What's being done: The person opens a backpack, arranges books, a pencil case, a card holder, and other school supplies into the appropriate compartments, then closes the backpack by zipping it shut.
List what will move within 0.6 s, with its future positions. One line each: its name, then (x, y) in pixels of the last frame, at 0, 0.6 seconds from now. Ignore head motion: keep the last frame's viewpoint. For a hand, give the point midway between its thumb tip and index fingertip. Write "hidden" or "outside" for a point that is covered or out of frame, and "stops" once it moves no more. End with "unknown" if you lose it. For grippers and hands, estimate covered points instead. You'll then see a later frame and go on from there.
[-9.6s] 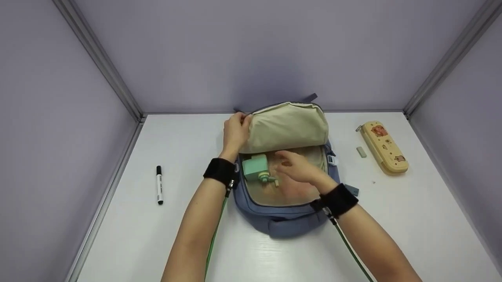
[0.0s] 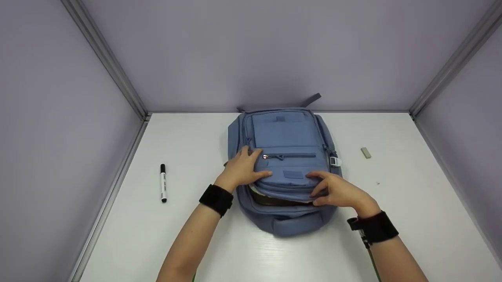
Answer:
left hand: (267, 159) (276, 168)
right hand: (312, 198) (325, 159)

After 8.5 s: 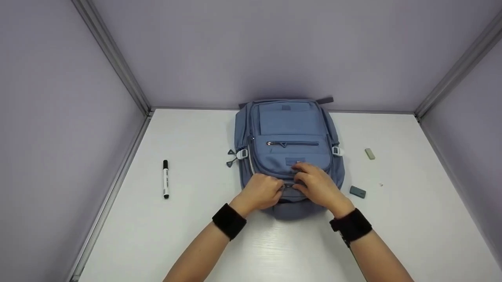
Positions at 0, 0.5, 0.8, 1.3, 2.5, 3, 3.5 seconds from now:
left hand: (278, 187) (262, 183) (255, 181) (250, 178) (255, 180) (246, 174) (242, 166)

